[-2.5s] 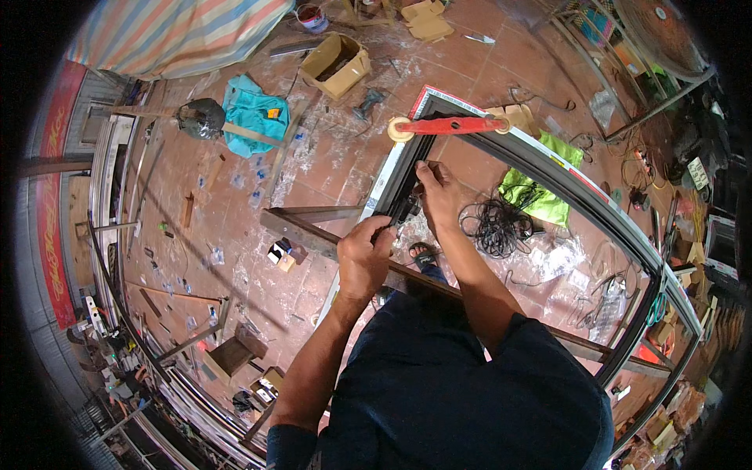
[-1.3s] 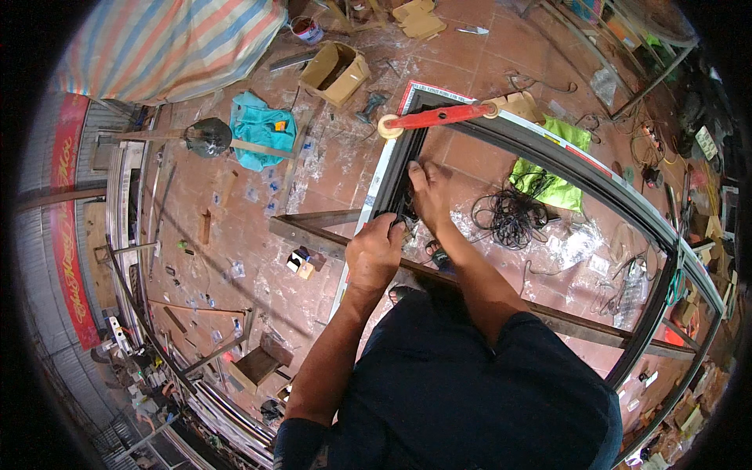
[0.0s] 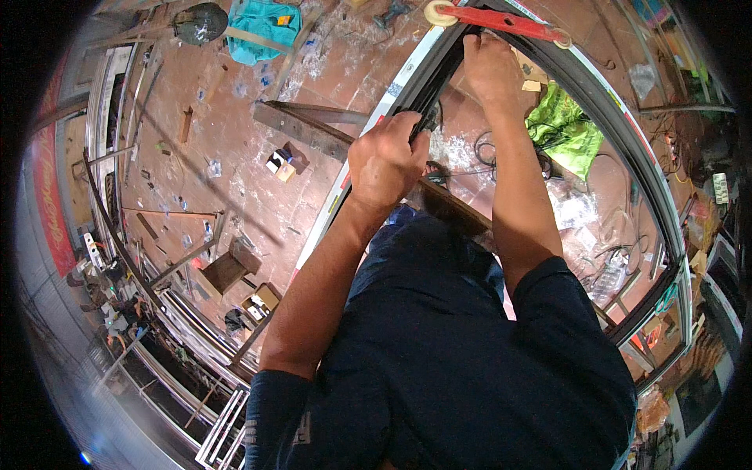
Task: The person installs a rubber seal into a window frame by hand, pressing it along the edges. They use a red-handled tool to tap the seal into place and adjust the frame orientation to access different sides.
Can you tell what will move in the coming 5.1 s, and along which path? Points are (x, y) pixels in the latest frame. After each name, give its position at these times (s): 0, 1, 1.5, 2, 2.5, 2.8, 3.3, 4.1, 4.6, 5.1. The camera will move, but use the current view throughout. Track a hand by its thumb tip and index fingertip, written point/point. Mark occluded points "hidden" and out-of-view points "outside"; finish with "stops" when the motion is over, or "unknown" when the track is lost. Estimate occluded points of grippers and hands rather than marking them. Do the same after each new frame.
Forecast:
black rubber seal strip: (425, 115) (429, 111) (434, 111) (431, 105) (432, 105) (433, 105) (406, 142) (404, 146) (397, 169) (380, 189)
left hand: (424, 132)/(416, 118) (426, 127)/(418, 120) (430, 125)/(422, 118) (421, 132)/(422, 112) (418, 136)/(424, 110) (419, 138)/(421, 112) (395, 169)/(394, 161) (398, 171)/(398, 166) (395, 189)/(386, 173) (371, 213)/(366, 206)
right hand: (469, 34)/(477, 43) (476, 31)/(470, 32) (479, 37)/(473, 41) (463, 52)/(454, 52) (450, 67)/(441, 71) (443, 83)/(434, 87) (433, 100)/(433, 112) (416, 124)/(415, 133) (413, 143)/(414, 142) (407, 145)/(407, 155)

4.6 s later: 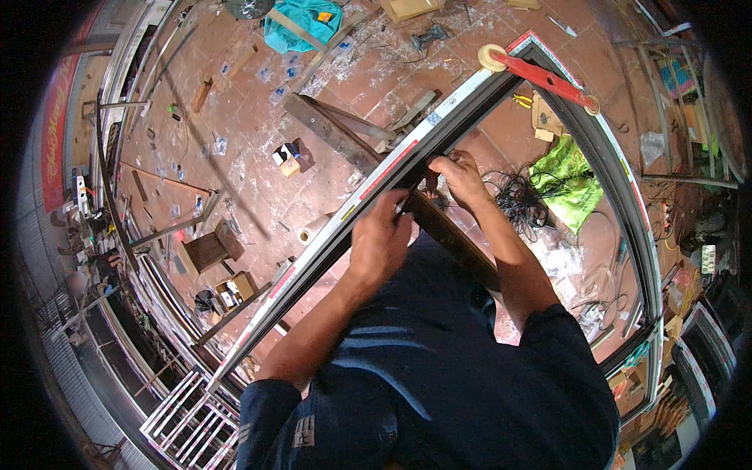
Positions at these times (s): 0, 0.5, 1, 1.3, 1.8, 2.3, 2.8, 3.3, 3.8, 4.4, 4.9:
black rubber seal strip: (411, 192) (392, 207) (393, 208) (398, 201) (414, 183) stops
left hand: (407, 211)/(403, 194) (378, 228)/(374, 220) (378, 225)/(374, 220) (384, 227)/(385, 205) (390, 221)/(409, 188) (388, 221)/(408, 188) stops
right hand: (429, 170)/(430, 169) (426, 171)/(423, 180) (424, 178)/(428, 189) (419, 183)/(421, 188) (428, 169)/(423, 178) (435, 153)/(431, 169) (443, 144)/(439, 157) (457, 131)/(448, 141) (425, 163)/(423, 172) (420, 167)/(420, 174) (434, 156)/(428, 167)

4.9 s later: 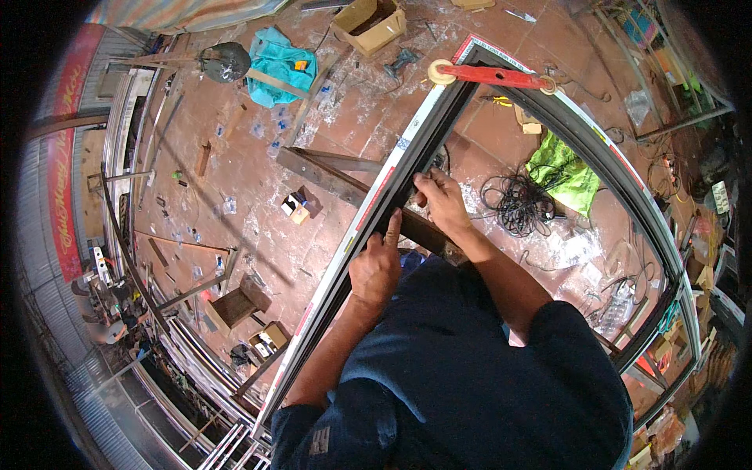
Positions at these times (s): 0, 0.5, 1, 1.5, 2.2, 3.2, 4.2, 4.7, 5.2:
left hand: (386, 245)/(397, 210) (387, 243)/(394, 208) (387, 245)/(394, 208) (389, 243)/(395, 209) (386, 247)/(394, 211) (396, 245)/(395, 213) stops
right hand: (418, 176)/(415, 187) (419, 169)/(421, 180) (428, 155)/(423, 164) (434, 145)/(431, 156) (442, 135)/(435, 149) (454, 118)/(448, 131) (466, 99)/(458, 108) (468, 99)/(464, 96) (474, 86)/(470, 89)

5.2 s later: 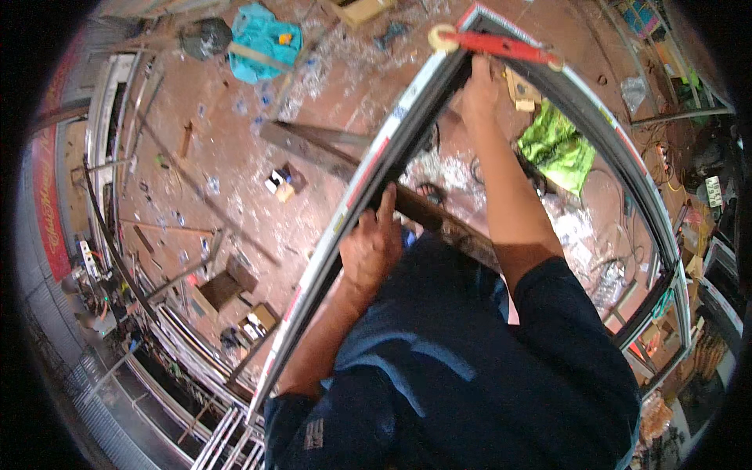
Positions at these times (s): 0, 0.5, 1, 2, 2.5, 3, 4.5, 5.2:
right hand: (475, 59)/(470, 61) (487, 36)/(480, 36) (488, 37)/(490, 40) (496, 45)/(493, 46) (487, 41)/(485, 41) (487, 44)/(486, 47) (412, 155)/(412, 158) (476, 60)/(472, 63)

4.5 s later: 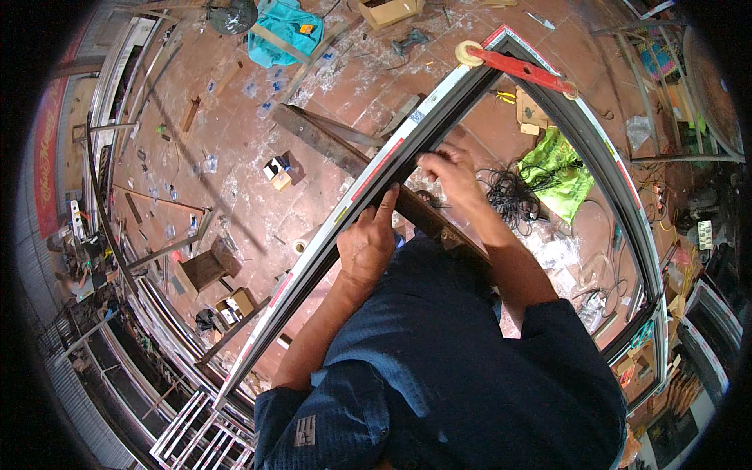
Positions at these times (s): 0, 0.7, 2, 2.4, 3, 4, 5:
left hand: (380, 215)/(393, 185) (381, 215)/(393, 188) (396, 199)/(388, 199) (398, 195)/(390, 199) (397, 199)/(394, 199) (394, 203)/(393, 198) (397, 216)/(392, 195)
right hand: (419, 160)/(418, 163) (493, 79)/(489, 80) (505, 67)/(495, 69) (466, 104)/(457, 114) (428, 148)/(425, 160) (502, 68)/(496, 66) (424, 149)/(418, 149)

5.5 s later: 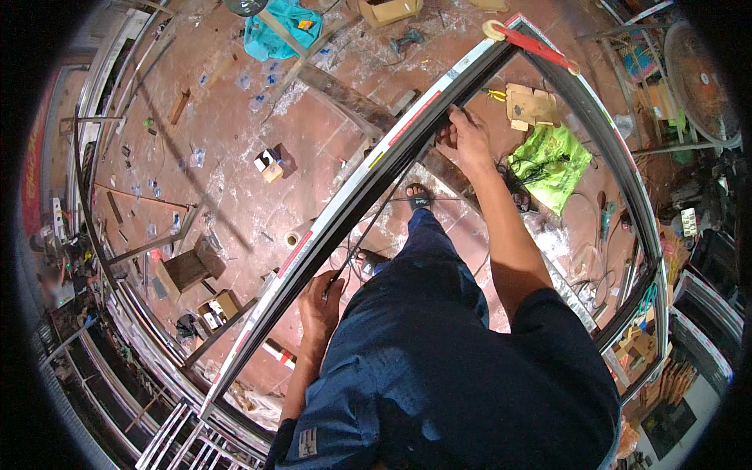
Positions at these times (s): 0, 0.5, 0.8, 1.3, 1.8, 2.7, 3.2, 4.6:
black rubber seal strip: (378, 214) (384, 202) (386, 192) (397, 183) (383, 191) (373, 200) stops
left hand: (341, 281)/(335, 273) (321, 264)/(314, 257) (314, 263)/(306, 260) (314, 265)/(303, 266) (322, 264)/(311, 261) (326, 233)/(326, 233) (352, 235)/(342, 235) (360, 230)/(352, 227)
right hand: (448, 111)/(442, 112) (454, 110)/(450, 112) (490, 72)/(479, 72) (520, 48)/(503, 48) (493, 71)/(479, 73) (437, 133)/(434, 133) (437, 133)/(434, 134) (407, 161)/(408, 170)

